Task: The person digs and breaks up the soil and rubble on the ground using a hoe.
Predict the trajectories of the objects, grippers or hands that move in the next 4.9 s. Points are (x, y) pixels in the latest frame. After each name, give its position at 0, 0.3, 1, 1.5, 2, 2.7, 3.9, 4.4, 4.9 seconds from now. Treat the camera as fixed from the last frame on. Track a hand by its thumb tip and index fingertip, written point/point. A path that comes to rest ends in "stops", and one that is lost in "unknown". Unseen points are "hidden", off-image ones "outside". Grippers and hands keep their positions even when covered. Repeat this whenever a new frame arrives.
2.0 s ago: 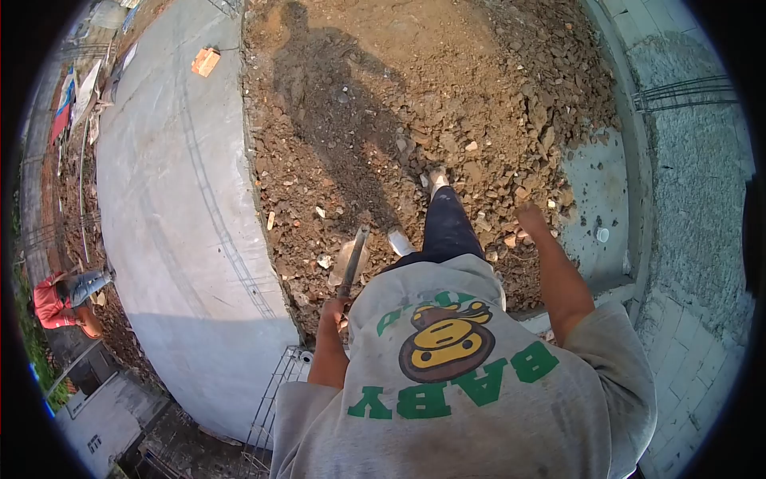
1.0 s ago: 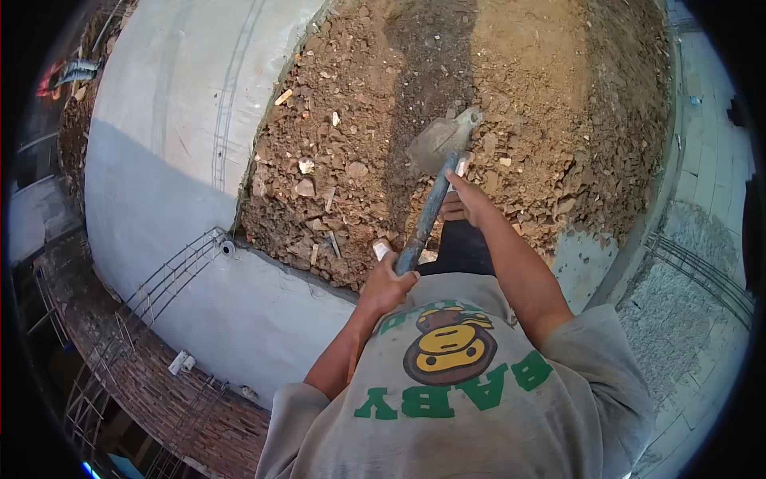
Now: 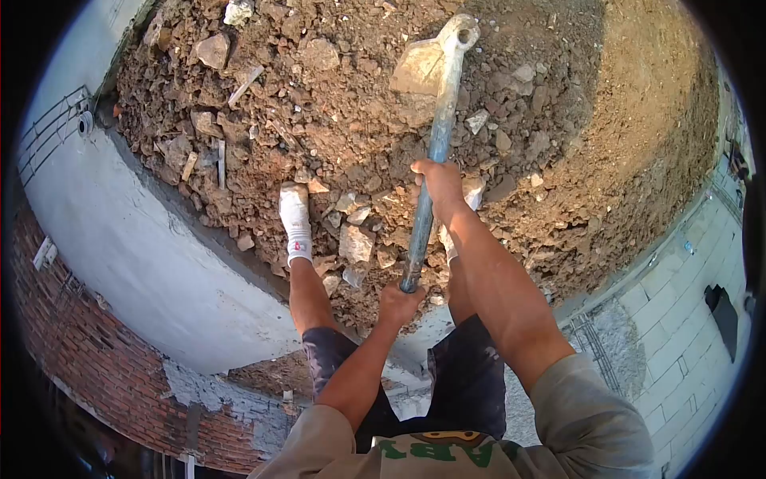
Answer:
hoe with blue metal handle: (442, 126) (445, 132) (441, 135) (675, 169) (726, 167) (513, 155) (521, 64) (450, 121) (484, 180)
left hand: (425, 289)/(415, 290) (440, 289)/(425, 295) (423, 284)/(412, 283) (447, 279)/(436, 268) (492, 256)/(482, 238) (433, 321)/(423, 313) (420, 230)/(407, 226) (342, 247)/(330, 241) (360, 313)/(347, 306)
right hand: (413, 166)/(415, 168) (420, 156)/(423, 160) (409, 163)/(417, 167) (560, 205)/(567, 190) (676, 161)/(671, 152) (459, 222)/(462, 217) (473, 94)/(472, 95) (405, 139)/(402, 143) (443, 224)/(442, 227)

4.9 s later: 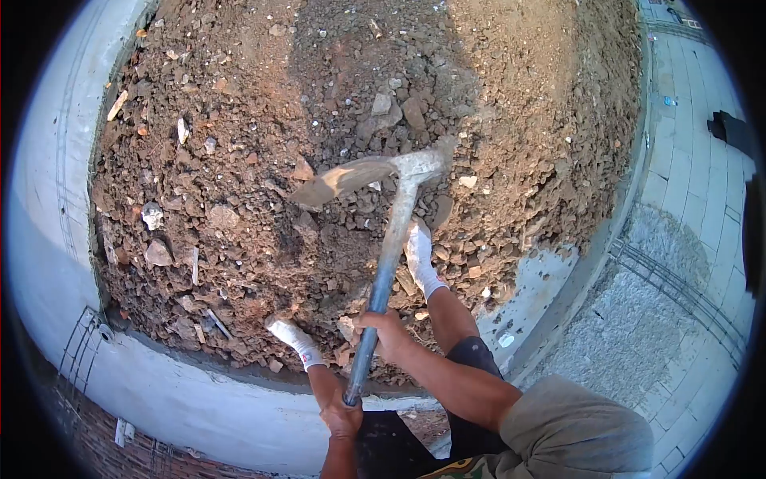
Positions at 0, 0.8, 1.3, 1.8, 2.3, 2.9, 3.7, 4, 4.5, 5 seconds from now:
hoe with blue metal handle: (394, 239) (453, 243) (466, 119) (396, 161) (387, 280) (353, 102) (368, 352) (604, 261) (426, 196) hidden
left hand: (359, 394)/(347, 393) (371, 363)/(358, 358) (376, 240)/(366, 241) (355, 305)/(342, 302) (339, 416)/(327, 414) (370, 255)/(354, 252) (293, 443)/(287, 435) (426, 455)/(423, 445) (484, 340)/(483, 346) (663, 218)/(639, 189)
right hand: (358, 315)/(362, 315) (419, 264)/(418, 270) (429, 135)/(428, 138) (367, 193)/(370, 199) (345, 334)/(350, 337) (336, 167)/(341, 169) (333, 372)/(337, 374) (562, 332)/(545, 297) (417, 226)/(429, 218) unknown

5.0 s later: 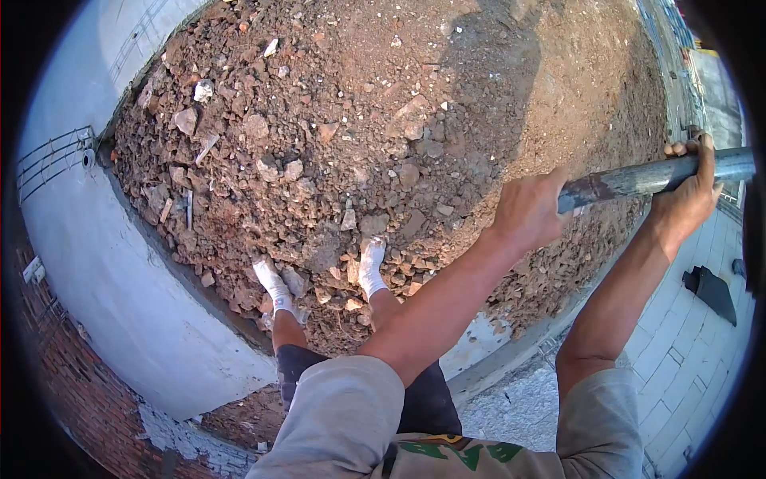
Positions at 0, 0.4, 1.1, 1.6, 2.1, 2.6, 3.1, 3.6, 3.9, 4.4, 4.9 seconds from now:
hoe with blue metal handle: (664, 175) (398, 176) (497, 143) (578, 138) (413, 171) (496, 143) (425, 219) (458, 171) (424, 206) (345, 307) (354, 275)
left hand: (569, 218)/(554, 194) (398, 291)/(391, 299) (412, 267)/(400, 265) (456, 248)/(444, 236) (406, 277)/(391, 283) (464, 222)/(453, 218) (350, 313)/(340, 298) (380, 247)/(373, 239) (356, 285)/(351, 276) (278, 375)/(273, 364) (283, 339)/(279, 330)
right hand: (696, 138)/(691, 146) (394, 209)/(401, 209) (434, 180)/(441, 182) (516, 152)/(526, 154) (394, 199)/(397, 201) (499, 120)/(494, 127) (400, 228)/(399, 232) (437, 174)/(436, 178) (403, 212)/(403, 215) (316, 316)/(316, 319) (327, 281)/(326, 284)

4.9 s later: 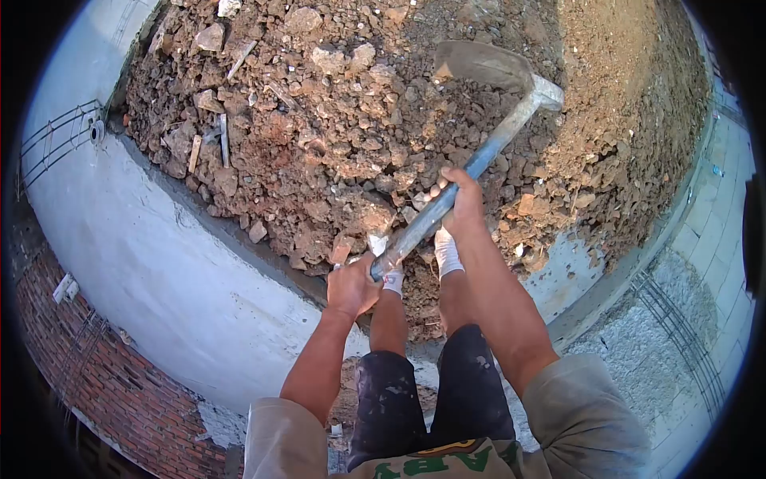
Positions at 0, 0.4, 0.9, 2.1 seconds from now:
hoe with blue metal handle: (485, 156) (398, 235) (374, 140) (328, 178)
left hand: (379, 280)/(371, 268) (340, 356)/(332, 347) (380, 303)/(367, 296) (350, 323)/(339, 316)
right hand: (445, 170)/(444, 176) (368, 257)/(368, 261) (347, 191)/(358, 182) (310, 229)/(320, 222)

